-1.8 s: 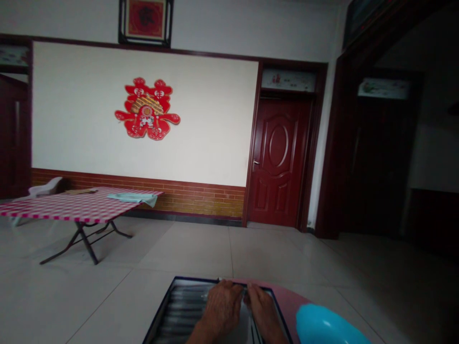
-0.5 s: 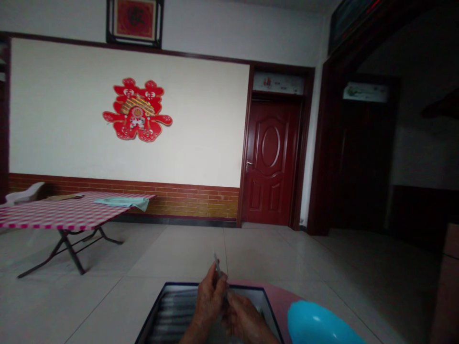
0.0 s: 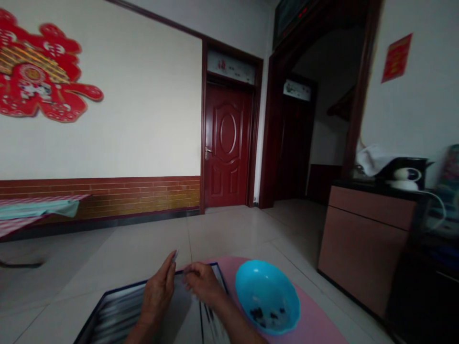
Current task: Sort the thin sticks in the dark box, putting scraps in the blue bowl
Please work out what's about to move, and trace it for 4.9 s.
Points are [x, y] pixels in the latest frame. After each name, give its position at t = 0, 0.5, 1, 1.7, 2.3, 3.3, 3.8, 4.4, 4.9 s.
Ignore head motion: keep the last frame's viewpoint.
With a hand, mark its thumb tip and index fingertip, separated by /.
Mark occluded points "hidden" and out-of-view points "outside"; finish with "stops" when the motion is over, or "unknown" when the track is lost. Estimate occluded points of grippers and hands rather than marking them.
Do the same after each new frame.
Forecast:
clear pen barrel: [171, 265] [182, 274] [184, 273] [185, 273] [189, 267] [187, 269] [186, 273] [186, 273] [188, 276]
small pen tip piece: hidden hidden hidden [254, 276] [196, 264] [193, 261] hidden hidden hidden
left hand: [173, 264]/[176, 253] [185, 273]/[188, 267] [186, 274]/[190, 268] [186, 275]/[191, 269] [184, 275]/[191, 263] [184, 274]/[189, 278] [182, 278]/[187, 280] [181, 285]/[188, 281] [181, 287]/[188, 282]
right hand: [188, 277]/[181, 272] [268, 301]/[257, 306] [268, 310]/[263, 317] [256, 283]/[253, 283] [201, 259]/[201, 258] [192, 263]/[192, 258] [191, 264]/[192, 261] [191, 266]/[192, 264] [192, 268]/[192, 269]

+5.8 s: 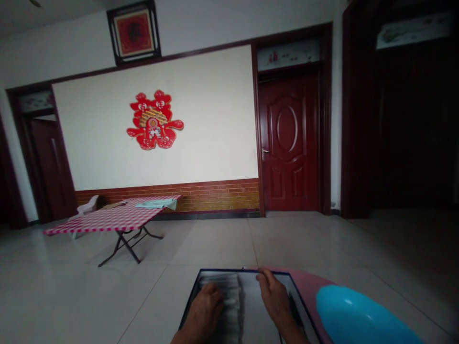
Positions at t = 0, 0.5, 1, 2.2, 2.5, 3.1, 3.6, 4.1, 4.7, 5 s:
clear pen barrel: hidden hidden hidden hidden hidden [266, 282] [254, 285] [258, 275] [266, 281] [268, 289]
thin black pen refill: hidden hidden hidden hidden hidden hidden hidden [283, 295] [284, 272] [283, 276]
left hand: [217, 302]/[223, 306] [220, 306]/[225, 307] [221, 306]/[224, 309] outside/[230, 309] [235, 309]/[236, 285] [263, 280]/[268, 290] [256, 286]/[258, 279] [264, 275]/[260, 266] [267, 283]/[268, 277] [267, 290]/[273, 286]
right hand: [260, 273]/[256, 271] [256, 284]/[249, 283] [253, 291]/[246, 292] outside unknown

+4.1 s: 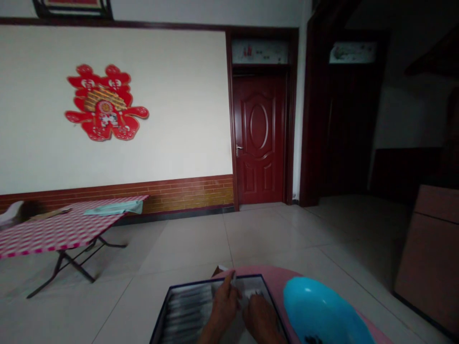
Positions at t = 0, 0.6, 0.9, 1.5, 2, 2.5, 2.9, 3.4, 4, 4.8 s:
clear pen barrel: [232, 282] [240, 286] [242, 294] [240, 293] [241, 289] [238, 286] [238, 288] [238, 291] [239, 284] [239, 289]
thin black pen refill: [255, 296] [257, 274] [256, 280] [250, 284] [245, 284] hidden hidden hidden hidden hidden
left hand: [238, 283]/[234, 270] [241, 289]/[242, 280] [240, 296]/[246, 289] [242, 296]/[247, 289] [242, 292]/[244, 281] [239, 290]/[241, 281] [241, 291]/[244, 285] [240, 294]/[243, 284] [238, 292]/[242, 278] [240, 293]/[243, 285]
right hand: [250, 305]/[247, 306] [257, 280]/[261, 263] [261, 271]/[271, 260] [261, 271]/[263, 266] [252, 277]/[247, 282] [256, 278]/[249, 276] [330, 319]/[320, 320] [315, 339]/outside [251, 286]/[249, 282] [246, 285]/[242, 283]

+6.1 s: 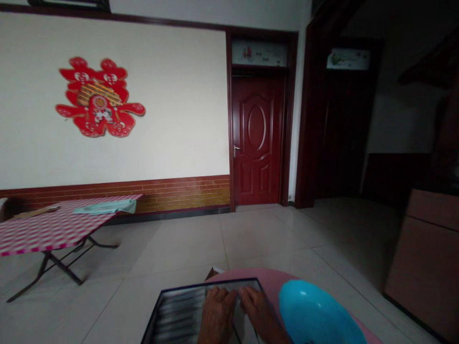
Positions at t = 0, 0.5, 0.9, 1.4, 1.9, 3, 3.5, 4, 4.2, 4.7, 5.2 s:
clear pen barrel: [236, 295] [235, 295] [234, 297] [235, 296] [235, 297] [233, 292] [224, 285] [220, 286] [228, 289] [232, 295] [232, 297]
left hand: [232, 297]/[237, 298] [229, 297]/[235, 297] [229, 299]/[235, 300] [229, 301]/[234, 301] [229, 301]/[235, 300] [228, 296]/[231, 288] [223, 287]/[225, 286] unknown

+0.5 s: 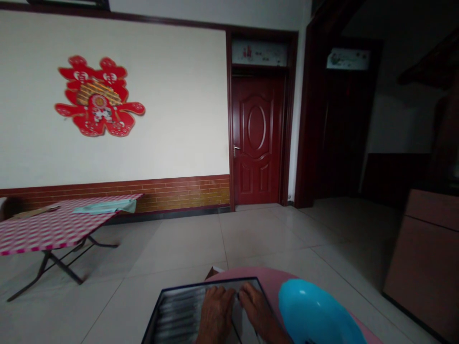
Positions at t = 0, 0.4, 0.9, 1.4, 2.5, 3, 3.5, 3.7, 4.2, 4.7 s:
clear pen barrel: [235, 294] [234, 296] [235, 295] [235, 296] [233, 291] [225, 284] [220, 285] [228, 288] [232, 294] [233, 296]
left hand: [229, 296]/[235, 296] [229, 298]/[235, 299] [229, 299]/[235, 300] [229, 300]/[235, 298] [228, 295]/[231, 287] [223, 286]/[225, 285] unknown

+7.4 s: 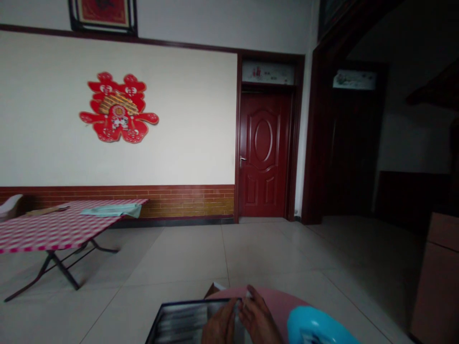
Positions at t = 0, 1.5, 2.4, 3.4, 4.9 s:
clear pen barrel: [236, 306] [236, 313] [237, 321] outside hidden
small clear pen cap: [247, 295] [241, 307] hidden hidden hidden
right hand: [247, 298]/[247, 289] [242, 307]/[239, 304] [243, 315]/[242, 319] [241, 306]/[235, 307] outside

